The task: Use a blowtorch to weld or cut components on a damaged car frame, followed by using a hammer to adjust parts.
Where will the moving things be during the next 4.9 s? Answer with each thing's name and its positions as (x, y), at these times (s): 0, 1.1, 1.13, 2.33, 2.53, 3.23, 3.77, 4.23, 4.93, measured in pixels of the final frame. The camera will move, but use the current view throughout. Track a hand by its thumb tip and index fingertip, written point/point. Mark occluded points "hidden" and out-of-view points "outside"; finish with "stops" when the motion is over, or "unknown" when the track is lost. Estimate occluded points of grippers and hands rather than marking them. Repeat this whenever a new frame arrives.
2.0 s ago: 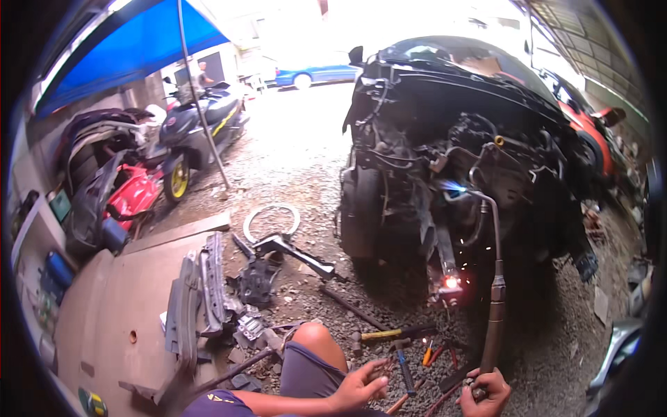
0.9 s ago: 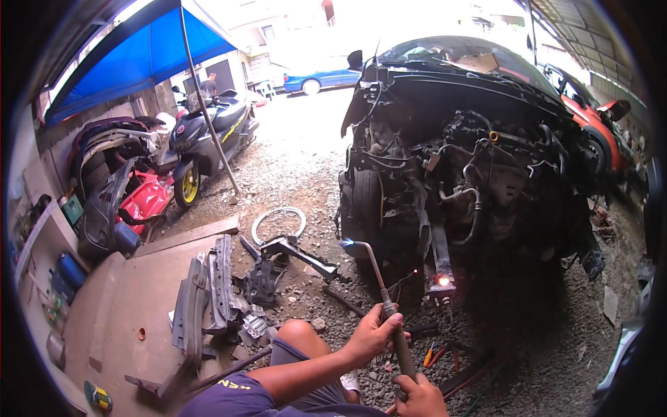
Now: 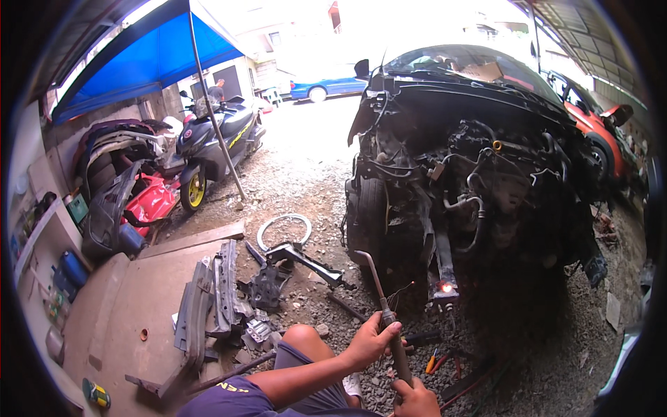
gas welding torch: (389, 319) (387, 330) (386, 331) (392, 346) (393, 346) (393, 345) (392, 345) (392, 346) (394, 350)
left hand: (399, 322)/(396, 320) (394, 334)/(393, 332) (393, 335)/(393, 333) (398, 351)/(398, 347) stops
right hand: (401, 396)/(396, 388) (396, 399)/(389, 386) (396, 399)/(390, 387) (398, 405)/(396, 389) (399, 405)/(396, 388) (396, 407)/(396, 387) stops

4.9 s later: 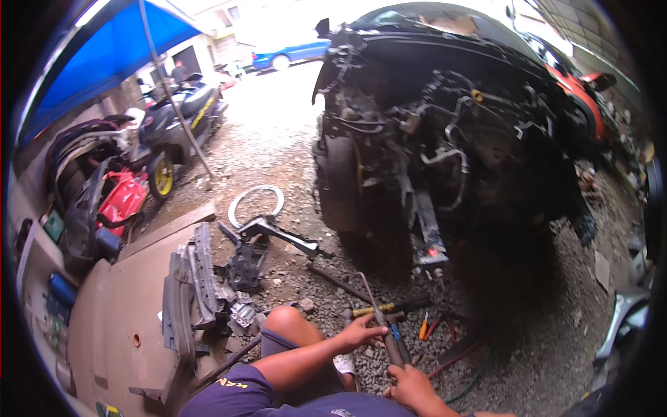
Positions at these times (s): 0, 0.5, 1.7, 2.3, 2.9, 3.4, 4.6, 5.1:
gas welding torch: (382, 323) (410, 315) (441, 286) (462, 292) (471, 307) (481, 315) stops
bundle of thin filler wire: hidden (391, 316) (392, 317) (377, 269) (388, 262) (398, 265) stops
left hand: (388, 329)/(387, 320) (390, 330)/(396, 324) (386, 340)/(390, 330) (363, 310)/(362, 285) (362, 303)/(367, 275) (373, 294)/(381, 272) (380, 285)/(385, 268) (382, 287)/(386, 270)
right hand: (391, 387)/(391, 372) (419, 400)/(418, 391) (430, 387)/(432, 382) (441, 395)/(446, 392) (459, 405)/(463, 399) (470, 407)/(476, 400) stops

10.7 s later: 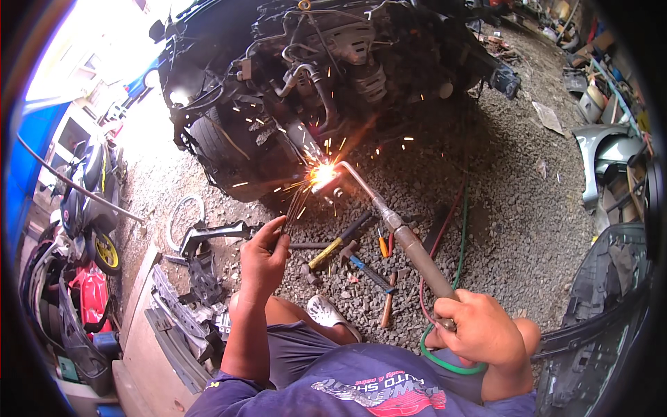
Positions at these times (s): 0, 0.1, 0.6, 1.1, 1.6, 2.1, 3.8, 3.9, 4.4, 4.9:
gas welding torch: (393, 221) (393, 221) (394, 222) (393, 221) (393, 220) (392, 220) (394, 217) (399, 211) (411, 206) (404, 223)

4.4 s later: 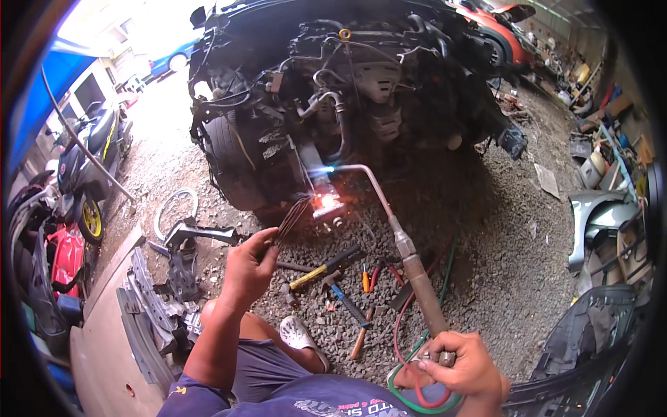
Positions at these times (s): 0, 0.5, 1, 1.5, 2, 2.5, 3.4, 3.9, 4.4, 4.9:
gas welding torch: (405, 247) (396, 261) (390, 264) (388, 263) stops
left hand: (275, 249)/(277, 231) (283, 251)/(280, 240) (286, 253)/(283, 242) (286, 253)/(284, 242) (287, 253)/(285, 242) (288, 252)/(284, 241) stops
right hand: (423, 366)/(432, 361) (415, 362)/(421, 356) (409, 362)/(416, 356) stops

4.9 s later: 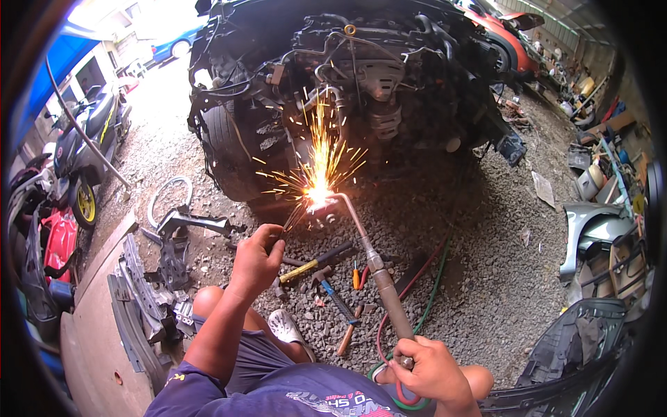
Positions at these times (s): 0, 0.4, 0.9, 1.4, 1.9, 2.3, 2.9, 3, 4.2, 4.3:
left hand: (283, 244)/(280, 232) (283, 243)/(280, 232) (285, 243)/(282, 231) (285, 242)/(282, 230) (287, 241)/(284, 230) (288, 240)/(285, 229) (287, 242)/(284, 231) (287, 238)/(284, 227) (288, 234)/(285, 224) (275, 235)/(273, 220)

